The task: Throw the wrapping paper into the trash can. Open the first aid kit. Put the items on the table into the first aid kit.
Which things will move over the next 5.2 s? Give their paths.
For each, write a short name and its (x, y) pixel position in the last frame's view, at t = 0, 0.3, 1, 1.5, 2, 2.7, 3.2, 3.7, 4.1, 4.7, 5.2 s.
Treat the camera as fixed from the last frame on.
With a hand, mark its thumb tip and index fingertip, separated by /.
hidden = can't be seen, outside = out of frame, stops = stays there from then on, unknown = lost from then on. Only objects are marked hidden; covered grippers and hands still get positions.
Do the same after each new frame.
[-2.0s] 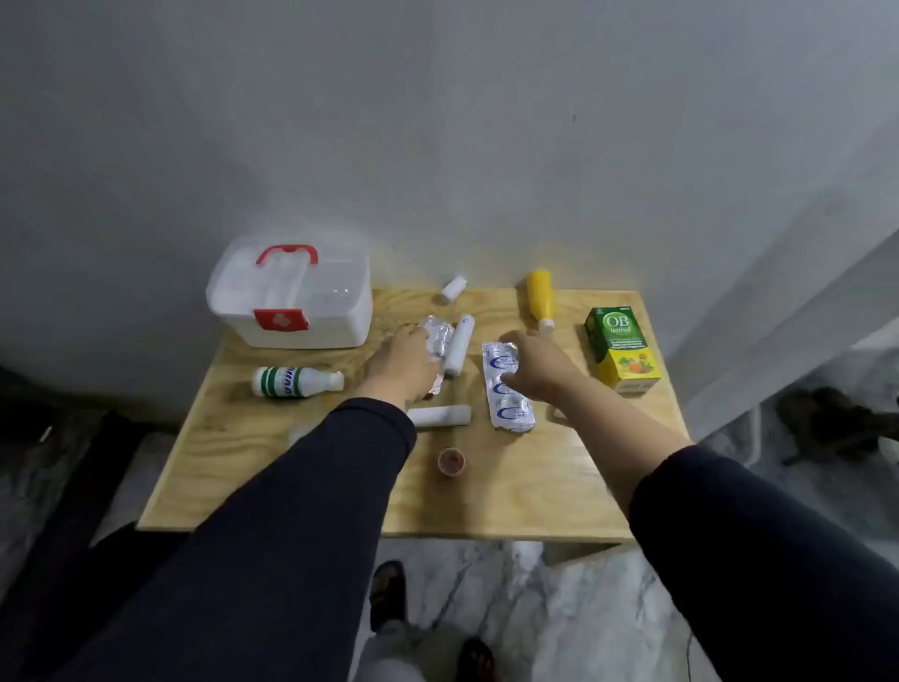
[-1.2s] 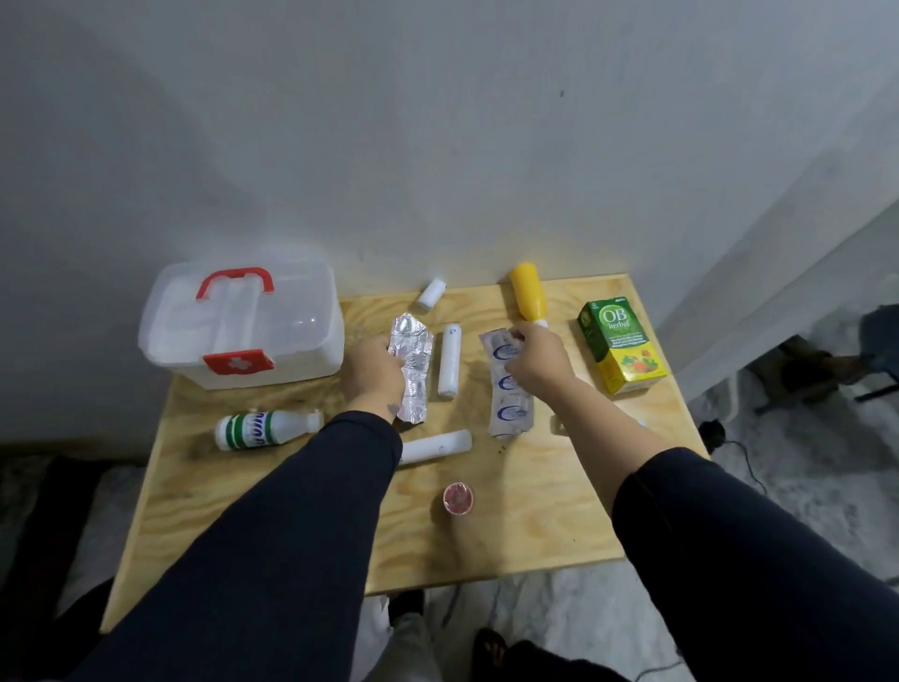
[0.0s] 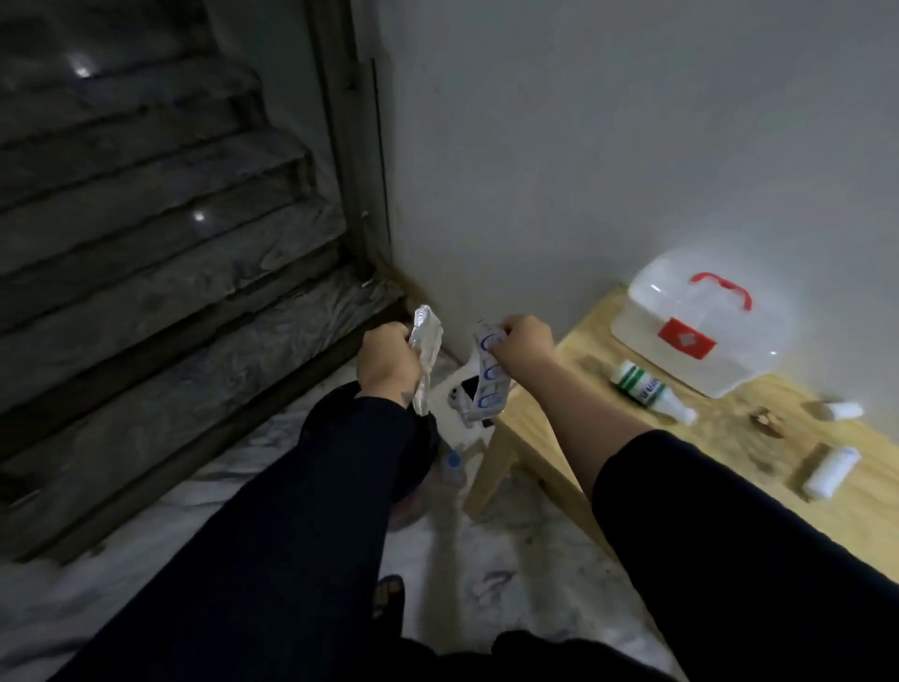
silver foil wrapper: (426, 357) (363, 379) hidden hidden hidden hidden hidden hidden hidden hidden hidden
white wrapper with blue print: (487, 374) (425, 411) (392, 472) (392, 472) hidden hidden hidden hidden hidden hidden hidden
left hand: (406, 345)/(410, 357) (348, 367)/(353, 375) (351, 352)/(345, 345) (517, 276)/(524, 248) (659, 312)/(692, 274) (654, 311)/(702, 271) (674, 311)/(714, 270) (737, 235)/(763, 210) (765, 208)/(781, 184) (843, 304)/(894, 288) outside
right hand: (504, 346)/(497, 353) (412, 361)/(412, 359) (390, 357)/(401, 349) (557, 300)/(570, 281) (694, 333)/(723, 302) (676, 348)/(708, 307) (687, 354)/(703, 322) (734, 342)/(799, 347) (721, 348)/(789, 353) (826, 415)/(894, 423) outside

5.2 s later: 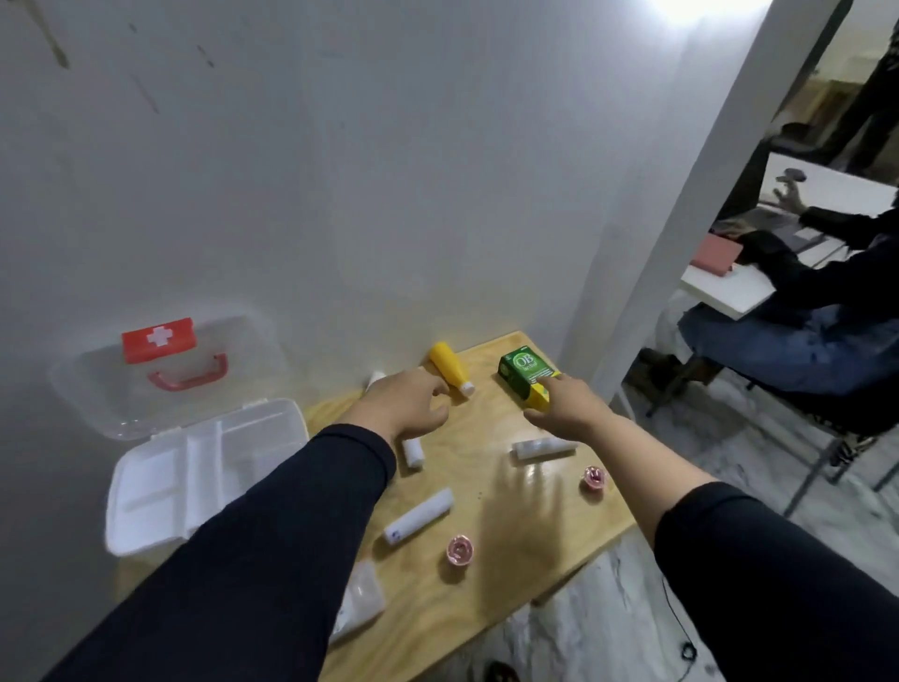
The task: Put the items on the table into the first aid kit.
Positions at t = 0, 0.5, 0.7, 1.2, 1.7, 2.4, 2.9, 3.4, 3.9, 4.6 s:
green and yellow medicine box: (530, 375) (538, 375) (535, 367) (428, 338) (271, 428) (245, 467) (233, 490) stops
clear plastic case with label: (357, 600) (357, 600) (357, 600) (357, 600) (357, 600) (357, 600) (357, 600) (330, 604) (316, 562) (254, 445)
left hand: (447, 405)/(447, 388) (498, 403)/(491, 391) (501, 399)/(493, 387) (390, 378)/(376, 365) (227, 485)/(177, 454) (216, 517)/(164, 478) (224, 514)/(182, 477) (286, 672)/(251, 627) (268, 640)/(241, 605) (208, 512)/(159, 465)
right hand: (525, 410)/(539, 380) (544, 403)/(565, 378) (547, 392)/(562, 369) (458, 356)/(456, 313) (279, 433)/(285, 374) (258, 465)/(252, 429) (264, 473)/(249, 452) (357, 633)/(338, 572) (356, 601)/(341, 537) (271, 451)/(266, 415)

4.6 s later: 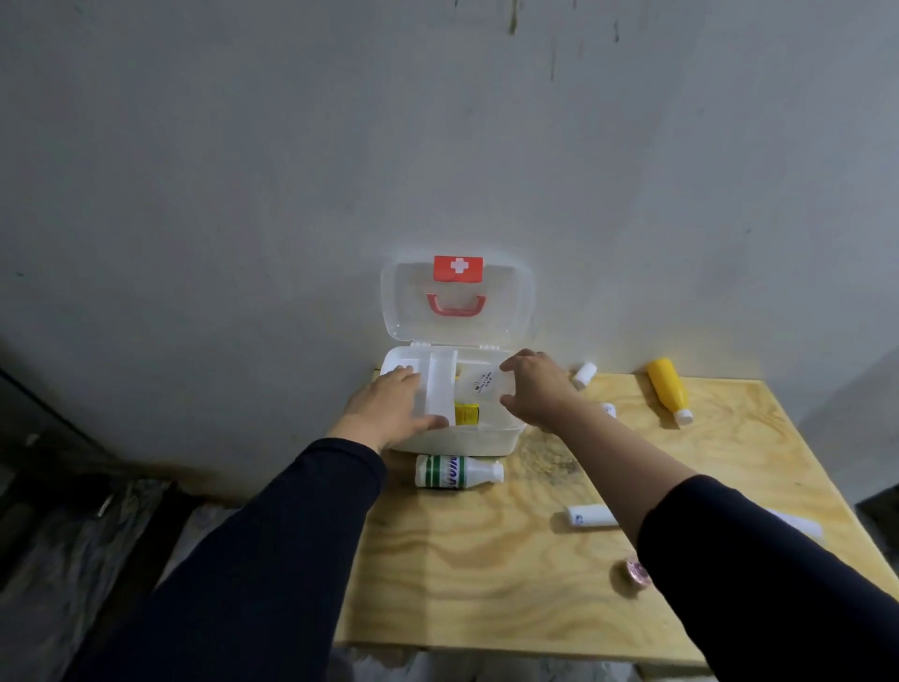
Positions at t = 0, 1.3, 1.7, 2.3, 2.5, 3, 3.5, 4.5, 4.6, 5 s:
clear plastic case with label: (485, 381) (468, 390) stops
white bottle with green label: (457, 471) (457, 471) (459, 471) (530, 403) (514, 362) (497, 384) (506, 373) stops
yellow bottle with white cap: (669, 389) (669, 389) (669, 389) (669, 389) (669, 389) (669, 389) (669, 389) (679, 378) (687, 374) (662, 353)
left hand: (448, 417)/(419, 366) (449, 427)/(424, 388) (448, 425)/(425, 386) (448, 429)/(420, 400) (446, 426)/(418, 406) (447, 428)/(425, 391) (562, 346)/(554, 326) (655, 408)/(632, 399) (660, 403)/(637, 396) (643, 373)/(624, 356)
right hand: (503, 392)/(504, 361) (498, 447)/(496, 442) (499, 483)/(495, 458) (540, 367)/(537, 346) (525, 324)/(522, 309) (502, 368)/(498, 344) (610, 370)/(602, 356) (700, 397)/(703, 381) (708, 377)/(707, 362) (673, 324)/(675, 309)

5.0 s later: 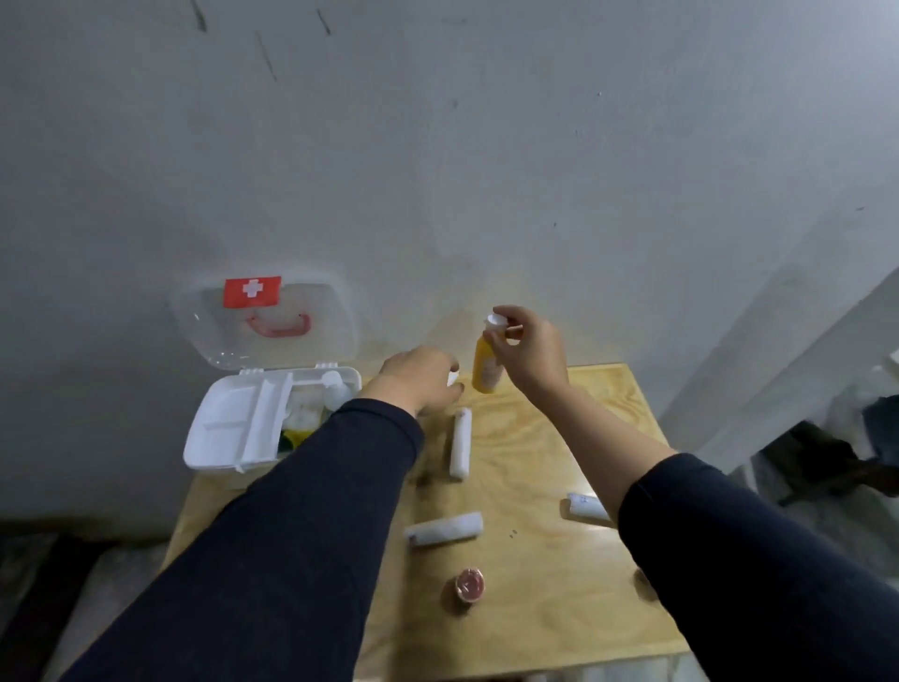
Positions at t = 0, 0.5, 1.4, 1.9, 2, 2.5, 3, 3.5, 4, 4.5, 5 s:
yellow bottle with white cap: (489, 357) (327, 380) (335, 419) stops
long white bandage roll: (590, 508) (590, 508) (590, 508) (590, 508) (590, 508) (575, 498) (489, 446) (450, 413) (402, 371) (271, 404) (291, 421)
long white bandage roll: (461, 443) (461, 443) (461, 443) (461, 443) (461, 443) (461, 443) (461, 443) (460, 431) (390, 367) (261, 397) (283, 416)
left hand: (462, 382)/(455, 363) (296, 419)/(292, 384) (295, 404)/(305, 374) (454, 439)/(468, 419) (473, 453)/(480, 429) (472, 491)/(471, 474) (419, 479)/(415, 454) (402, 479)/(406, 452) (358, 438)/(362, 437) (256, 452)/(246, 422) (256, 452)/(242, 414)
right hand: (487, 328)/(494, 311) (317, 346)/(340, 329) (358, 391)/(365, 371) (574, 466)/(556, 441) (592, 488)/(575, 463) (557, 478)/(570, 489) (489, 422)/(495, 426) (472, 436)/(474, 419) (383, 368)/(400, 324) (247, 400)/(270, 354) (275, 441)/(285, 398)

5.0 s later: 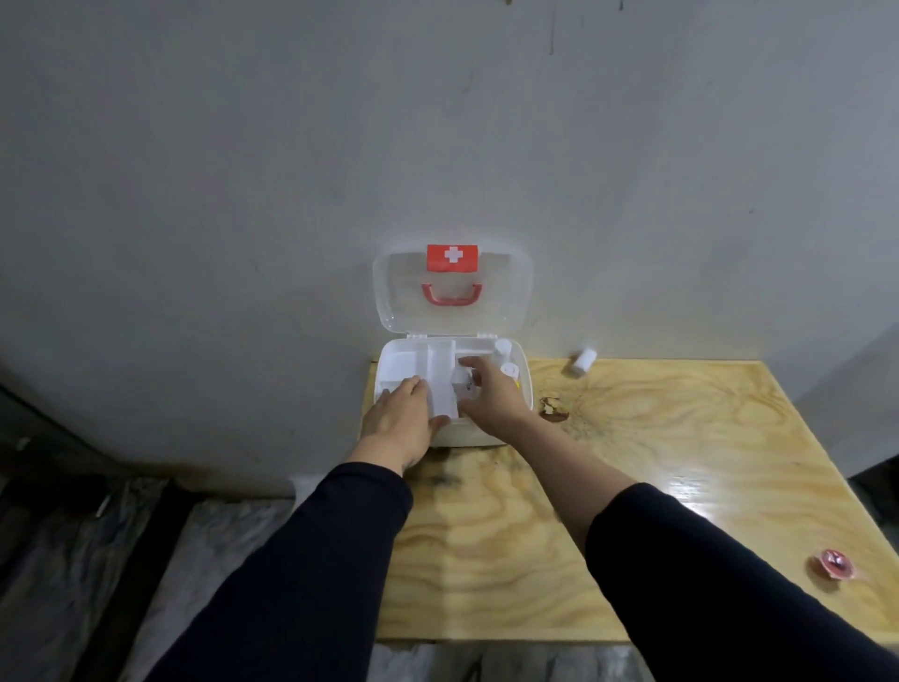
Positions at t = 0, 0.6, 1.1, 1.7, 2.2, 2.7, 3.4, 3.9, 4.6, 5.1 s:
long white bandage roll: (468, 385) (502, 410) stops
long white bandage roll: (461, 380) (479, 392) stops
long white bandage roll: (599, 502) (599, 502) (594, 500) (596, 396) (578, 376) (588, 356) (442, 380) stops
short white bandage roll: (583, 361) (583, 361) (583, 361) (583, 361) (579, 358) (573, 327) (430, 356) (419, 375) (404, 402) (404, 402)
small red tape roll: (644, 556) (644, 556) (644, 556) (644, 556) (644, 556) (644, 556) (644, 556) (644, 556) (644, 556) (616, 524)
small red tape roll: (834, 564) (834, 564) (834, 564) (834, 564) hidden hidden hidden hidden hidden (793, 557)
left hand: (447, 409)/(423, 374) (461, 407)/(437, 368) (465, 409)/(438, 371) (468, 410)/(431, 363) (470, 409)/(431, 360) (443, 396)/(407, 351) (433, 412)/(384, 370) (443, 380)/(414, 356) (669, 505)/(651, 503) (694, 551)/(659, 512)
right hand: (461, 401)/(463, 363) (552, 409)/(539, 385) (590, 500)/(579, 479) (607, 371)/(607, 384) (586, 362)/(589, 370) (569, 330)/(577, 318) (432, 359)/(427, 342) (484, 353)/(476, 339) (794, 529)/(778, 506) (805, 557)/(775, 545)

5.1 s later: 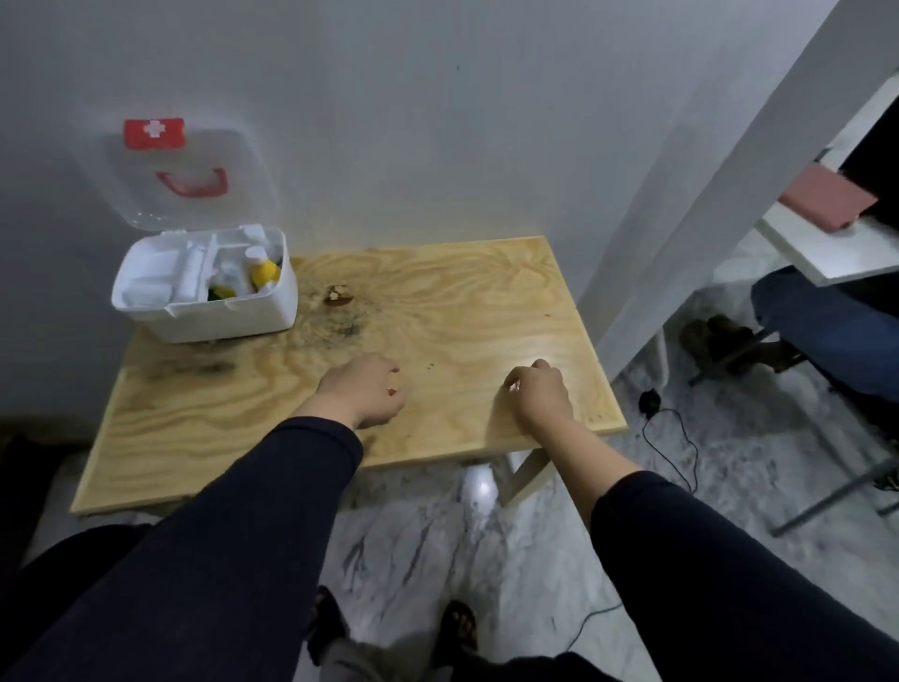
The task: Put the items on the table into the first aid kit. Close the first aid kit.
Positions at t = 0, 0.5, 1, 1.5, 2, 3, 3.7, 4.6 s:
first aid kit with clear lid and red handle: (204, 260) (204, 260) (204, 260) (204, 260) (204, 260) (179, 251) (158, 268) (185, 265)
small red tape roll: (353, 377) (316, 349) (274, 319) (137, 245) (118, 249) stops
small red tape roll: (517, 385) (380, 399) (273, 317) (135, 238) (145, 242) (152, 262) (152, 262) hidden
left hand: (408, 385)/(399, 363) (339, 402)/(325, 380) (206, 341)/(209, 318) (150, 296)/(116, 257) (148, 301)/(138, 272) (147, 302)/(139, 268) (65, 228)/(35, 203) (180, 288)/(151, 225)
right hand: (522, 382)/(510, 380) (383, 397)/(365, 386) (264, 325)/(254, 311) (132, 246)/(129, 233) (142, 246)/(148, 230) (167, 168)/(148, 127) (199, 265)/(178, 234) (204, 292)/(215, 231)

